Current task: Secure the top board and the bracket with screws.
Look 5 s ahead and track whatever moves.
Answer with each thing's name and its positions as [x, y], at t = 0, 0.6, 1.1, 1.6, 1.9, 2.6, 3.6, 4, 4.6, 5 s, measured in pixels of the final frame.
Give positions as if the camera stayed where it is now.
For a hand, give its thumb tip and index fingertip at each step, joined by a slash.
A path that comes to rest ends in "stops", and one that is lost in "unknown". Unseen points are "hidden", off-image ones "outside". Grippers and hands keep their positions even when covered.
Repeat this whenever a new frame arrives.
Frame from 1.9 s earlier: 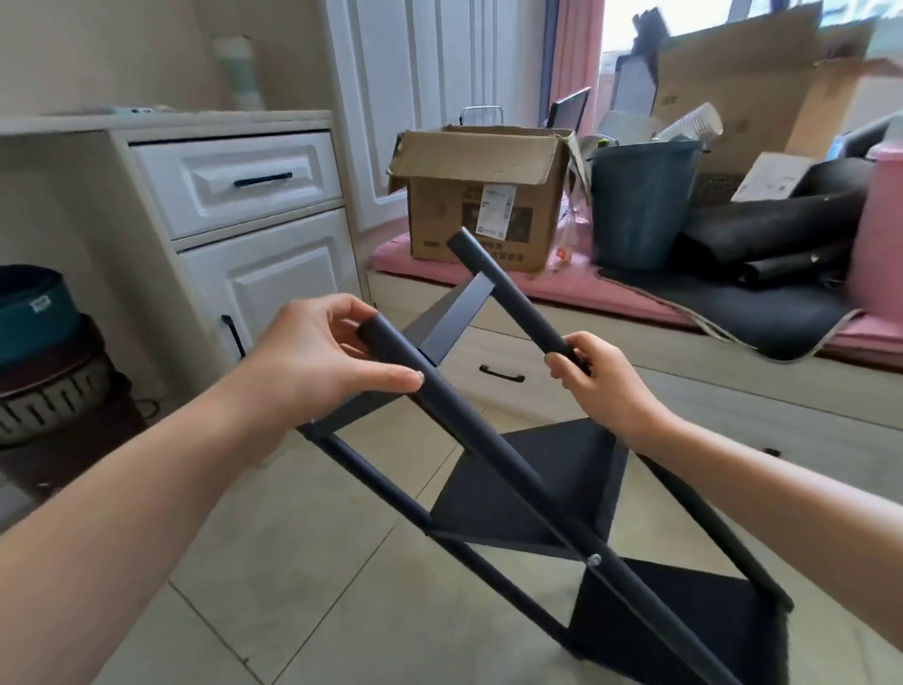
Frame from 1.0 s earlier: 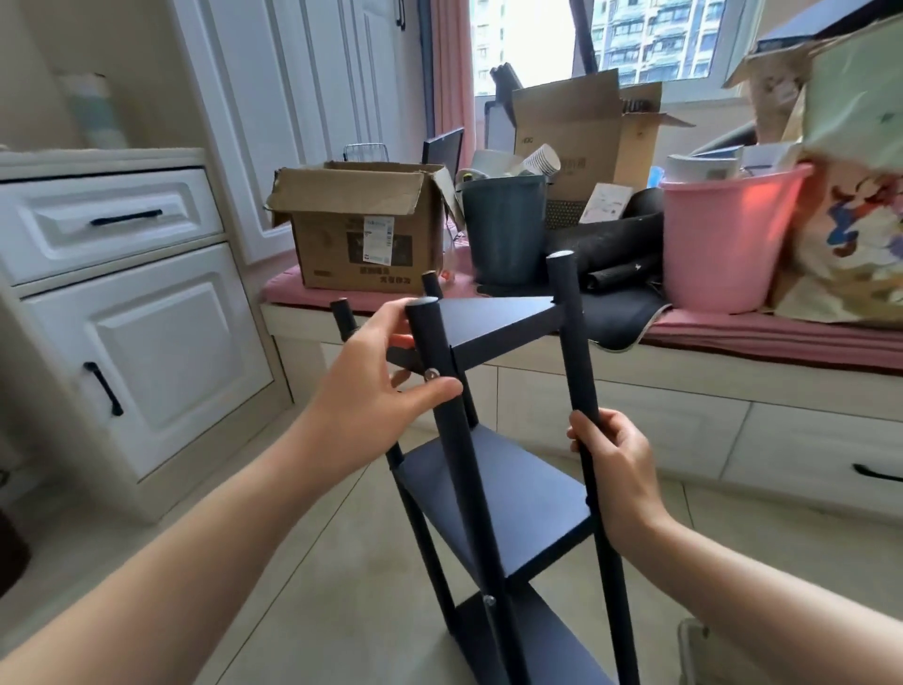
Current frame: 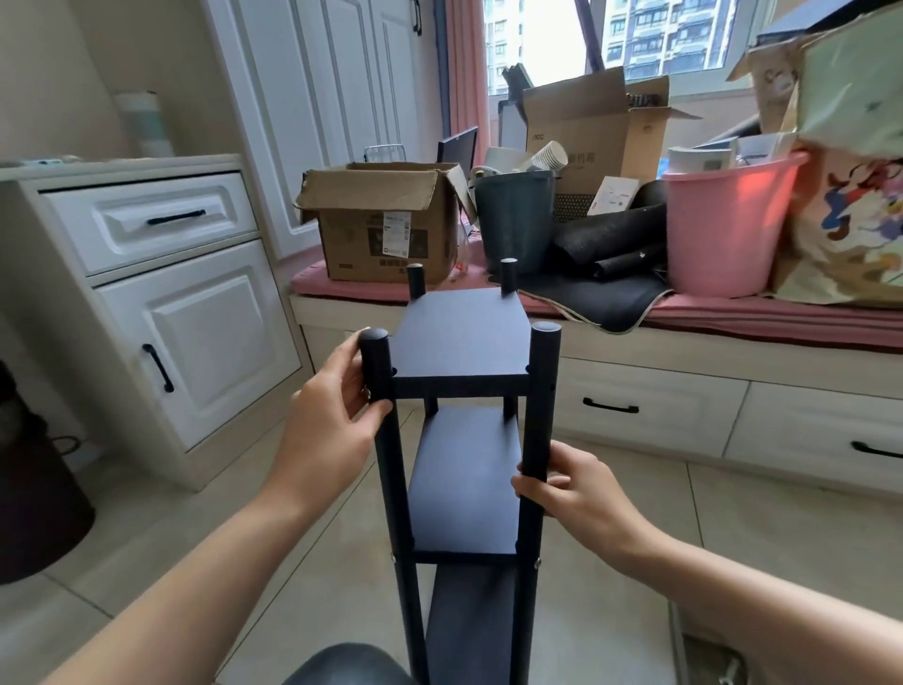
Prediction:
black three-tier shelf rack: [466, 473] [458, 492] [466, 491] [466, 482] [464, 481] [506, 463] [595, 480] [596, 478] [597, 475] [593, 470]
translucent gray plastic tub: [720, 653] [720, 653] [720, 653] [720, 653] [720, 653] [720, 653] [749, 675] [679, 650] [663, 648] [663, 648]
left hand: [381, 405]/[381, 332] [369, 432]/[327, 347] [503, 413]/[510, 430] [500, 385]/[511, 399] [502, 384]/[521, 404] [571, 370]/[592, 385] [630, 387]/[628, 388] [634, 394]/[629, 388] [634, 398]/[640, 394] [630, 396]/[627, 387]
right hand: [512, 481]/[522, 480] [505, 514]/[509, 506] [504, 516]/[508, 500] [514, 499]/[506, 472] [514, 498]/[506, 471] [553, 479]/[551, 452] [667, 622]/[687, 654] [616, 628]/[620, 620] [657, 642]/[650, 640] [655, 642]/[641, 634]

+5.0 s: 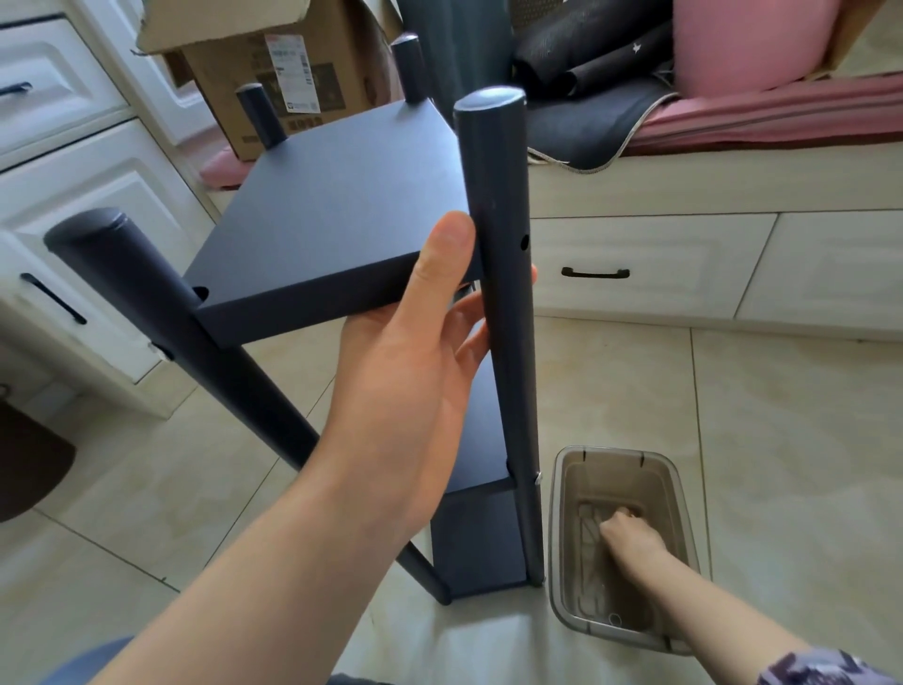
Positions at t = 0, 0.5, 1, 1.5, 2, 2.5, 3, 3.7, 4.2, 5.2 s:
black three-tier shelf rack: [409, 388] [414, 394] [348, 408] [313, 417] [272, 431] [291, 422] [290, 428] [290, 431] [288, 433] [281, 436]
long silver bolt: hidden hidden hidden [499, 229] [476, 291] [478, 295] [472, 293] [468, 295] [461, 290] [448, 286]
left hand: [455, 236]/[489, 224] [460, 238]/[488, 223] [469, 230]/[479, 215] [406, 242]/[442, 236] [361, 252]/[395, 244] [374, 250]/[405, 241] [382, 252]/[397, 248] [380, 251]/[400, 252] [375, 253]/[396, 252] [378, 252]/[398, 261]
right hand: [628, 531]/[615, 521] [618, 525]/[599, 517] [599, 466]/[589, 461] [520, 264]/[512, 240] [532, 311]/[517, 296] [527, 328]/[509, 307] [523, 311]/[506, 290] [513, 318]/[494, 288] [494, 306]/[481, 278] [467, 304]/[464, 277]

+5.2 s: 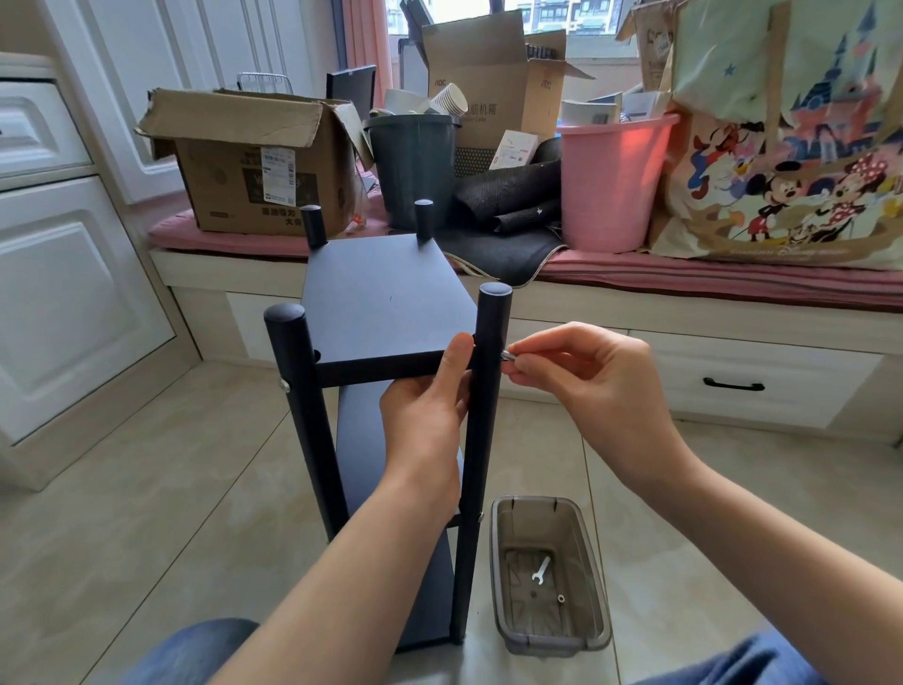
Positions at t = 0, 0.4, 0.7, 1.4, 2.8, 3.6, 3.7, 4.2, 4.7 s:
black three-tier shelf rack: [398, 438] [398, 438] [398, 438] [396, 439] [397, 438] [395, 438] [394, 437] [389, 428] [376, 427]
long silver bolt: [508, 356] [508, 357] [508, 358] [506, 356] [505, 357] [502, 357] [501, 357] [490, 352] [463, 354]
left hand: [469, 336]/[481, 341] [466, 335]/[476, 341] [464, 333]/[473, 340] [466, 332]/[481, 341] [466, 328]/[484, 343] [462, 328]/[477, 341] [461, 330]/[476, 342] [452, 325]/[457, 322] [430, 343]/[427, 350]
right hand: [518, 365]/[516, 352] [516, 368]/[519, 355] [514, 370]/[516, 354] [507, 365]/[513, 352] [506, 355]/[513, 353] [505, 354]/[505, 352] [504, 351]/[504, 351] [490, 343]/[492, 339] [464, 349]/[467, 311]

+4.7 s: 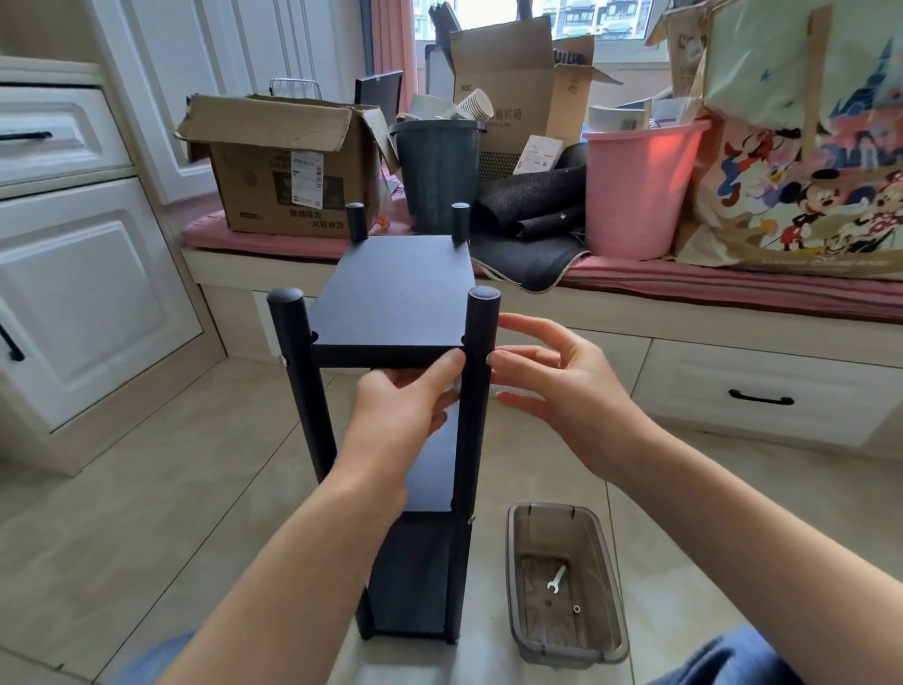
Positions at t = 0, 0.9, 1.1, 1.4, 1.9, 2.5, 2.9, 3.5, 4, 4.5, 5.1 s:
black three-tier shelf rack: [402, 428] [399, 425] [400, 421] [401, 419] [420, 413] [449, 404] [455, 400] [443, 414] [406, 428] [360, 428] [338, 415]
long silver bolt: [490, 359] [489, 357] [488, 357] [487, 356] [495, 351] [508, 351] [511, 350] [513, 352] [485, 364] [377, 384] hidden
small silver nut: [576, 609] [576, 609] [576, 609] [576, 609] [576, 609] [568, 579] [564, 566] [557, 547] [532, 437] [444, 378] hidden
left hand: [457, 347]/[454, 354] [489, 357]/[462, 325] [492, 352]/[459, 309] [487, 353]/[457, 324] [492, 344]/[464, 322] [505, 343]/[475, 322] [507, 344]/[479, 328] [513, 345]/[484, 325] [485, 359]/[464, 339] [377, 381]/[386, 348] [355, 393]/[370, 337]
right hand: [492, 354]/[494, 316] [496, 331]/[469, 335] [495, 316]/[455, 337] [508, 331]/[472, 347] [569, 473]/[561, 481] [566, 585]/[565, 588] [563, 590]/[559, 585] [558, 558]/[562, 564] [527, 443]/[523, 439] [443, 383]/[441, 385] [355, 391]/[332, 396]

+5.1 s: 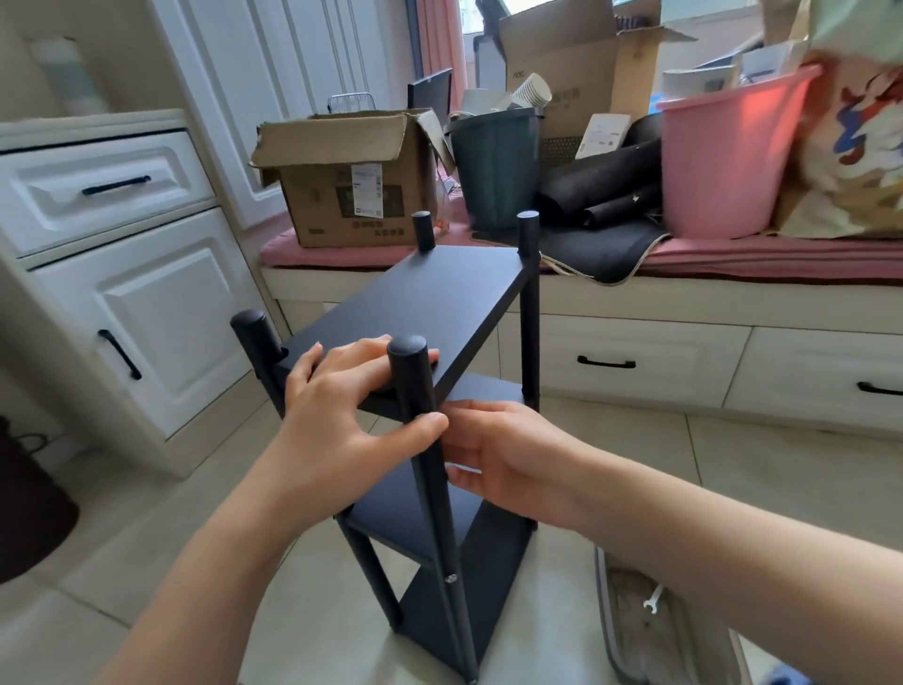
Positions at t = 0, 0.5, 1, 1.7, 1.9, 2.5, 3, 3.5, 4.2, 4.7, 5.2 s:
black three-tier shelf rack: [423, 445] [428, 450] [416, 456] [435, 521] [431, 547] [406, 554] [407, 543] [412, 545] stops
small silver nut: hidden hidden hidden hidden hidden [280, 575] [271, 585] [272, 613] [283, 627] [272, 634] [273, 638]
left hand: [441, 422]/[451, 358] [430, 422]/[435, 361] [380, 361]/[368, 318] [242, 536]/[248, 498] [237, 588]/[241, 550] [225, 609]/[240, 587] [236, 606]/[243, 589] [247, 619]/[258, 602] [243, 658]/[286, 558] [251, 652]/[285, 559] [251, 659]/[285, 566]
right hand: [434, 411]/[411, 416] [428, 458]/[410, 487] [414, 429]/[414, 444] [364, 524]/[370, 541] [342, 564]/[355, 581] [291, 575]/[293, 582] [273, 585]/[270, 592] [267, 612]/[267, 609] [279, 622]/[277, 621] [266, 625]/[264, 621] [263, 625]/[263, 621]

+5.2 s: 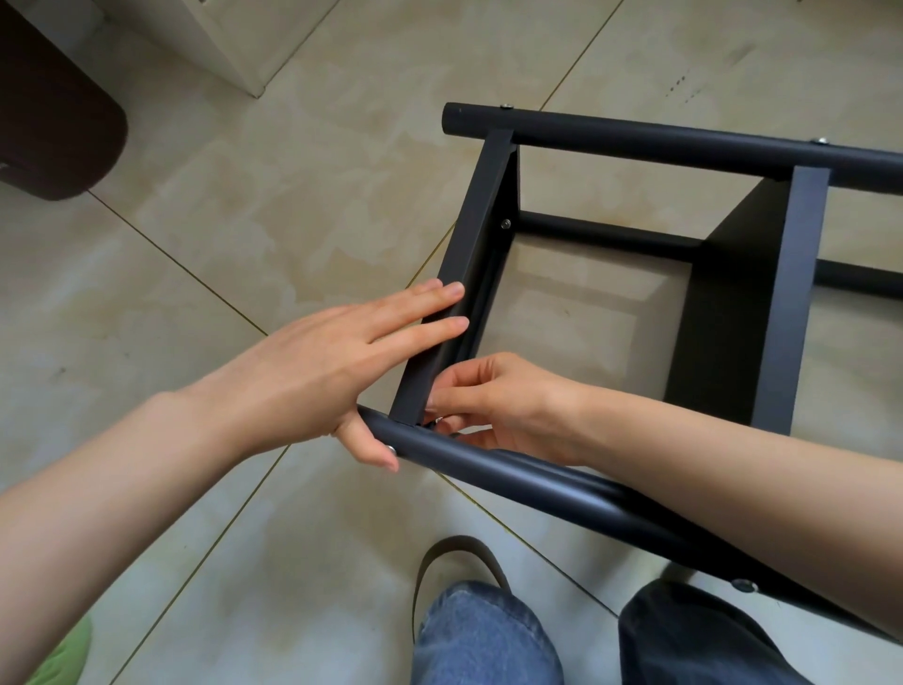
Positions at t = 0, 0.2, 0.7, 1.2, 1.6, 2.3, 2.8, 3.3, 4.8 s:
right hand: [417, 404]/[423, 410] [418, 407]/[430, 413] [417, 408]/[426, 419] [404, 411]/[412, 431] stops

